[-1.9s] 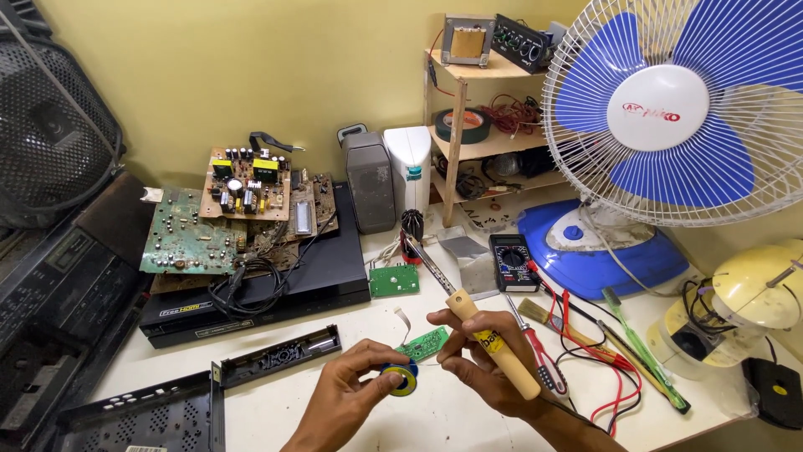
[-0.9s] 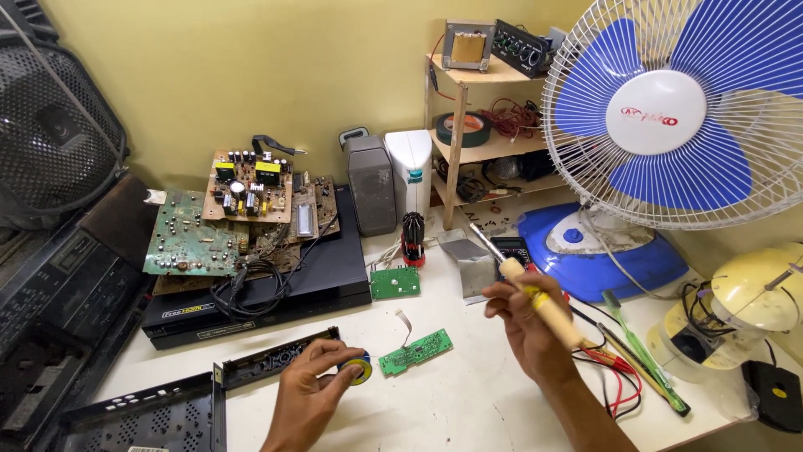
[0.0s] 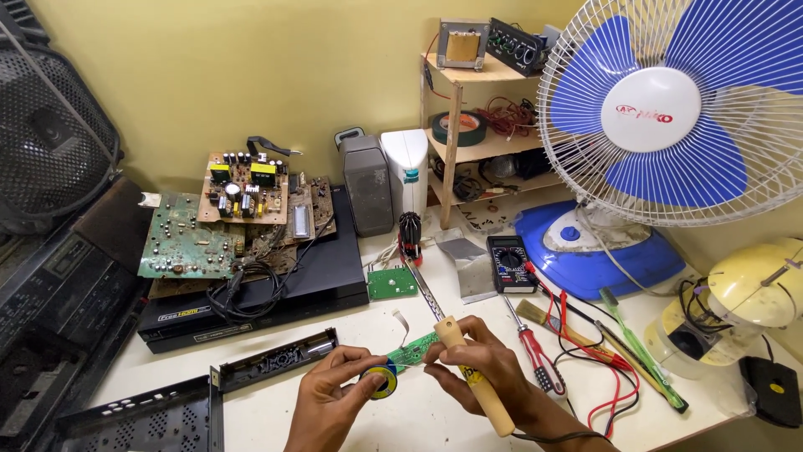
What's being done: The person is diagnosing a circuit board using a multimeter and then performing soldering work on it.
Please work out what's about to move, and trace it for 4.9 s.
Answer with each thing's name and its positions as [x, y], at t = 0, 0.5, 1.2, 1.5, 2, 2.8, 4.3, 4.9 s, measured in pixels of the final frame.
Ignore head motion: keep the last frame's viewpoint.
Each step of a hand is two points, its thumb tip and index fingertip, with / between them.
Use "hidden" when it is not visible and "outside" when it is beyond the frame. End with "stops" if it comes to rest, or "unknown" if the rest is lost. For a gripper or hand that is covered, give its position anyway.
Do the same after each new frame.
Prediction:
wooden-handled soldering iron: [458, 348] [463, 349] [498, 310] [520, 288] [545, 266] [496, 311] [485, 325] [472, 334]
blue and yellow solder wire spool: [379, 379] [383, 384] [348, 358] [334, 350] [331, 359] [331, 358] [333, 365] [336, 369]
left hand: [382, 375]/[388, 358] [385, 378]/[391, 358] [352, 360]/[353, 338] [338, 353]/[338, 331] [336, 364]/[331, 338] [341, 366]/[336, 351] [340, 374]/[338, 359] [345, 380]/[343, 366]
right hand: [428, 373]/[445, 356] [428, 370]/[449, 361] [484, 324]/[487, 313] [523, 303]/[514, 270] [568, 263]/[537, 255] [514, 303]/[493, 303] [492, 316]/[486, 319] [473, 328]/[469, 327]

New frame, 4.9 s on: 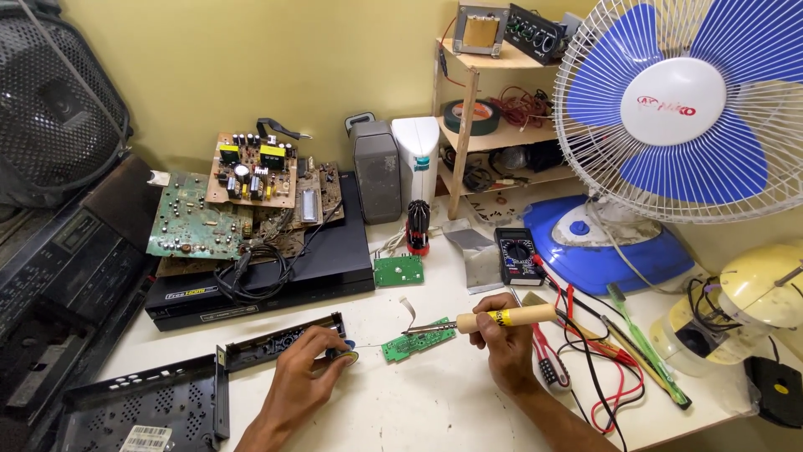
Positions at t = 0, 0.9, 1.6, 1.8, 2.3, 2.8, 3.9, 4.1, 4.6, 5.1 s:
wooden-handled soldering iron: [481, 321] [476, 324] [471, 326] [467, 328] [457, 331] stops
right hand: [481, 316]/[477, 315] [475, 318]/[472, 317] [470, 322]/[466, 320] [464, 325]/[463, 324] [455, 328]/[454, 327] stops

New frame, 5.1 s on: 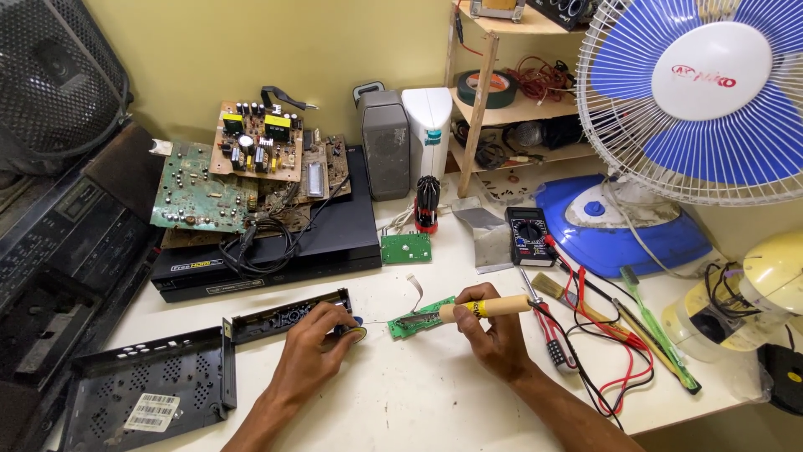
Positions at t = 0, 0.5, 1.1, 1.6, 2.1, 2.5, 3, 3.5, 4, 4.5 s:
wooden-handled soldering iron: [462, 311] [461, 311] [461, 311] [461, 311] [461, 311] [461, 311] [461, 311] [508, 299] [519, 289] [516, 290]
blue and yellow solder wire spool: [350, 329] [350, 329] [350, 329] [350, 329] [350, 330] [350, 329] [350, 329] [344, 323] [328, 311] [331, 313]
left hand: [360, 335]/[357, 324] [360, 337]/[357, 323] [361, 336]/[357, 323] [360, 338]/[357, 325] [361, 337]/[359, 324] [361, 336]/[358, 324] [360, 336]/[357, 324] [348, 325]/[346, 315] [330, 311]/[326, 303] [332, 312]/[330, 305]
right hand: [459, 310]/[458, 306] [458, 310]/[459, 307] [458, 310]/[458, 306] [458, 311]/[458, 307] [458, 311]/[458, 306] [459, 311]/[458, 307] [458, 311]/[459, 307] [518, 294]/[512, 292] [530, 283]/[523, 283] [526, 283]/[519, 283]

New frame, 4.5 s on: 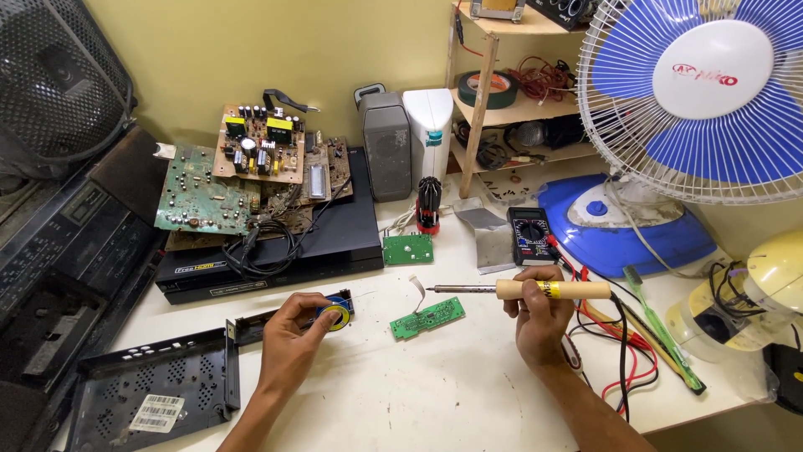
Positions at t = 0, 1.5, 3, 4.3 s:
wooden-handled soldering iron: [518, 290] [516, 292] [504, 301] [474, 310]
blue and yellow solder wire spool: [334, 314] [336, 316] [345, 324] [354, 331]
left hand: [335, 313]/[332, 306] [338, 315]/[335, 308] [349, 324]/[347, 317] [361, 334]/[360, 324]
right hand: [528, 283]/[521, 284] [526, 285]/[520, 285] [510, 293]/[504, 293] [473, 308]/[471, 305]

